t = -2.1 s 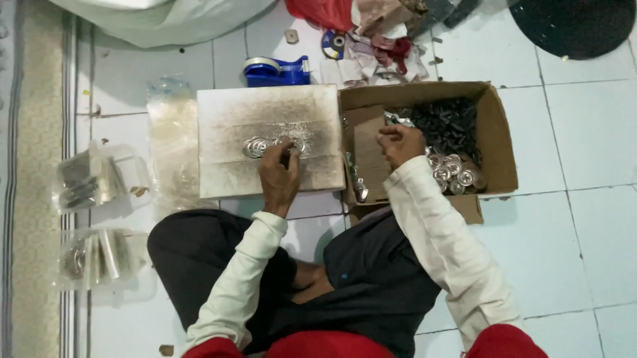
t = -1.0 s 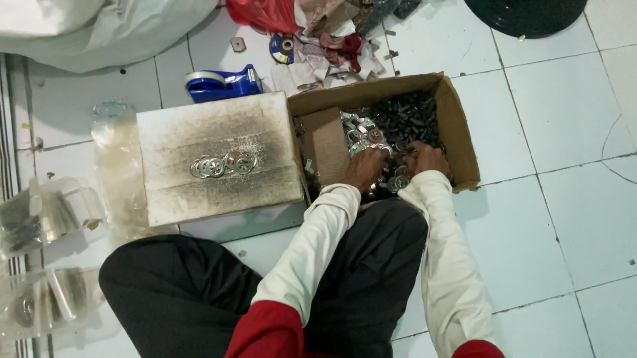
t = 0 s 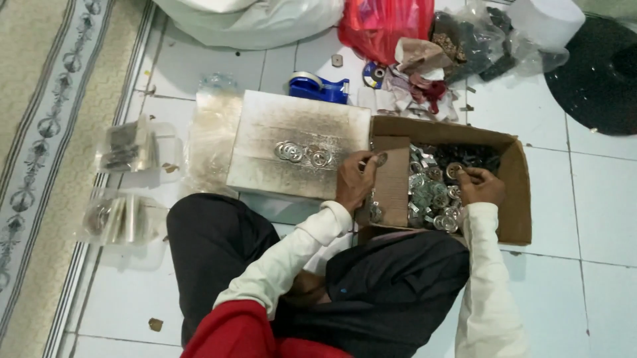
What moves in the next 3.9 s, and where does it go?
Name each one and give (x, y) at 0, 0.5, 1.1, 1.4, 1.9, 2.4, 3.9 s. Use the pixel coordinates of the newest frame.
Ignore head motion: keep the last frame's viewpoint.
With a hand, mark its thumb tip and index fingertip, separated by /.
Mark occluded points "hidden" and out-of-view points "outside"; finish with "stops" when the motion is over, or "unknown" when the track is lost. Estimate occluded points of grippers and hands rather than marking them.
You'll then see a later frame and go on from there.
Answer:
round silver metal disc: (455, 171) (323, 156) (315, 157) (315, 157) (315, 157) (315, 157) hidden
round silver metal disc: (380, 159) (298, 151) (291, 154) (291, 154) (291, 154) (291, 154) hidden
left hand: (375, 157)/(376, 155) (290, 146)/(291, 144) (415, 189)/(418, 185) (442, 201)/(444, 199) (442, 203)/(443, 203) (446, 193)/(447, 192) (289, 150)/(281, 141)
right hand: (462, 172)/(467, 171) (334, 156)/(338, 151) (464, 198)/(463, 188) (465, 197)/(462, 185) (457, 201)/(465, 194) (473, 203)/(476, 192) (356, 160)/(356, 152)

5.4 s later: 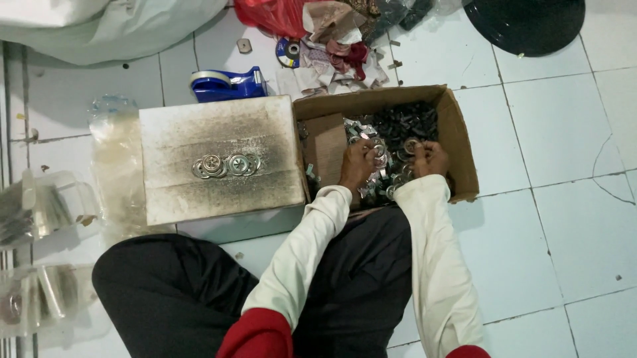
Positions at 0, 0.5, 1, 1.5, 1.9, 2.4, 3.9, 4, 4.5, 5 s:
round silver metal disc: (411, 147) (386, 145) (263, 164) (243, 157) stops
round silver metal disc: (378, 150) (308, 168) (211, 180) stops
round silver metal disc: hidden hidden hidden hidden hidden (411, 169) (275, 176) (254, 171) (243, 171) (243, 171)
round silver metal disc: hidden hidden hidden hidden hidden hidden (223, 183) (211, 178) (207, 176) (207, 176)
left hand: (376, 151)/(375, 147) (298, 170)/(298, 161) (200, 182)/(203, 177) (280, 174)/(278, 167) (371, 164)/(374, 163) (382, 160)/(380, 160) (219, 189)/(220, 184) (205, 183)/(208, 179) (295, 180)/(295, 174) (383, 164)/(381, 160)
right hand: (417, 144)/(418, 145) (389, 147)/(393, 143) (269, 164)/(271, 157) (358, 150)/(359, 143) (415, 172)/(417, 161) (411, 169)/(419, 162) (277, 173)/(283, 169) (260, 169)/(266, 167) (390, 154)/(390, 146) (410, 169)/(419, 157)

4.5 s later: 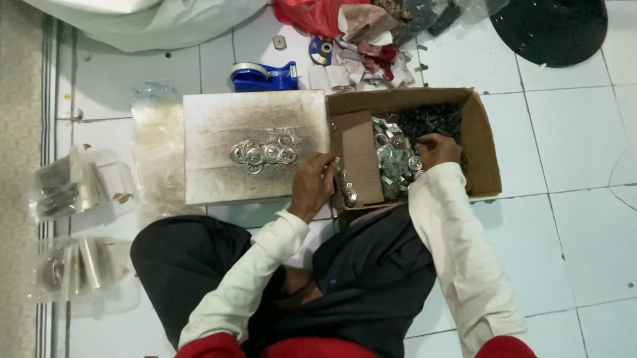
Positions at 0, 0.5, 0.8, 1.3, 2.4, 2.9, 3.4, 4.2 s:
round silver metal disc: hidden hidden hidden (436, 160) (303, 157) (272, 154) (272, 154) hidden
round silver metal disc: hidden hidden hidden hidden (269, 158) (249, 166) stops
left hand: (335, 164)/(336, 158) (412, 158)/(410, 154) (412, 159)/(412, 156) (416, 156)/(419, 154) (264, 162)/(261, 155) (224, 169)/(220, 163) (221, 181)/(219, 173) (153, 189)/(130, 177)
right hand: (420, 148)/(421, 140) (438, 164)/(447, 154) (437, 167)/(440, 159) (446, 160)/(449, 159) (308, 155)/(313, 149) (306, 158)/(309, 146) (291, 165)/(299, 160) (161, 174)/(177, 164)

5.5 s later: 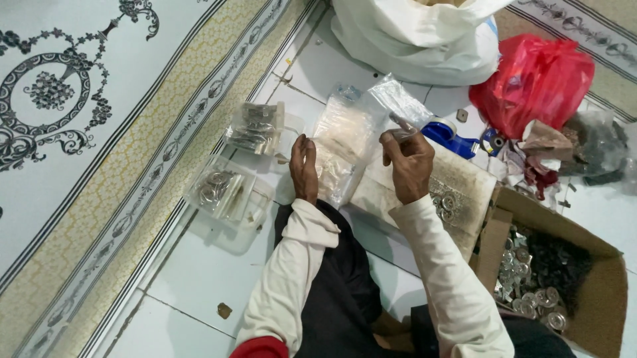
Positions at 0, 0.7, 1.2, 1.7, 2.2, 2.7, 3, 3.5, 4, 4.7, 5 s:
clear plastic bag: (399, 103) (403, 150) (397, 173) (388, 183) (403, 191) (421, 200) (428, 203) (428, 201) (433, 196) (417, 189) (419, 189)
left hand: (310, 141)/(302, 135) (336, 163)/(332, 143) (327, 157)/(317, 138) (377, 185)/(370, 177) (396, 194)/(394, 194) (417, 203)/(415, 203) (411, 203)/(412, 199) (415, 202)/(413, 197) (415, 199)/(418, 198) (417, 196)/(416, 194) (417, 194)/(418, 190)
right hand: (384, 132)/(387, 123) (417, 156)/(419, 148) (428, 172)/(428, 172) (384, 185)/(387, 184) (382, 207)/(389, 204) (401, 215)/(410, 215) (423, 211)/(428, 218) (416, 208)/(424, 208) (432, 211)/(443, 209) (453, 203)/(462, 188) (431, 209)/(442, 199)

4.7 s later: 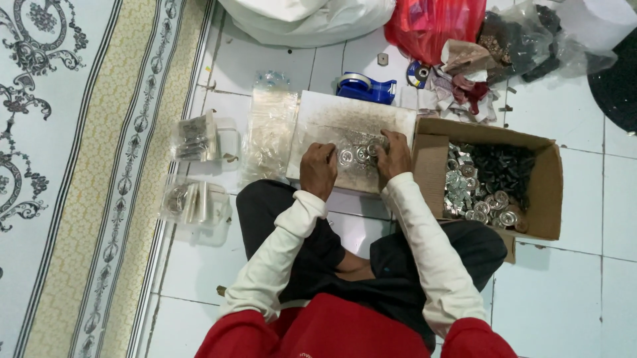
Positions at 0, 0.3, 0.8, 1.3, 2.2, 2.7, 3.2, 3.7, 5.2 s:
clear plastic bag: (333, 145) (334, 145) (337, 145) (335, 145) (317, 147) stops
left hand: (335, 152)/(334, 150) (333, 150)/(334, 147) (341, 150)/(339, 147) (344, 148)/(344, 144) (337, 159)/(347, 154) (342, 160)/(353, 155) (340, 160)/(352, 155) (347, 162)/(359, 155) (341, 163)/(352, 151)
right hand: (378, 145)/(383, 130) (368, 156)/(376, 143) (393, 145)/(398, 140) (359, 148)/(362, 140) (360, 166)/(367, 148) (364, 165)/(369, 153) (367, 163)/(375, 158) (372, 161)/(381, 153) (384, 153)/(389, 148)

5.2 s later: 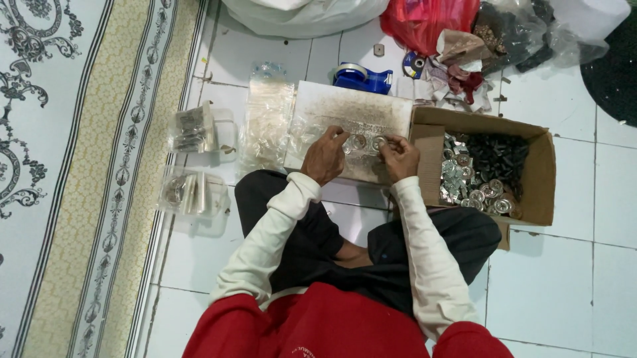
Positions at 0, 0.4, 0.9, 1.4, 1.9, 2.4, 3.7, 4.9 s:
clear plastic bag: (317, 133) (316, 132) (305, 134) (305, 133) (307, 133) (310, 132) (306, 132) (283, 125)
left hand: (338, 149)/(349, 138) (338, 149)/(348, 138) (327, 148)/(336, 133) (324, 147)/(333, 133) (325, 149)/(335, 134) (331, 151)/(342, 136) (326, 145)/(336, 129) (307, 130)/(315, 108)
right hand: (381, 141)/(385, 135) (354, 146)/(353, 140) (362, 147)/(361, 131) (358, 148)/(366, 137) (345, 159)/(355, 150) (369, 136)/(376, 132) (353, 151)/(349, 129) (346, 149)/(355, 134)

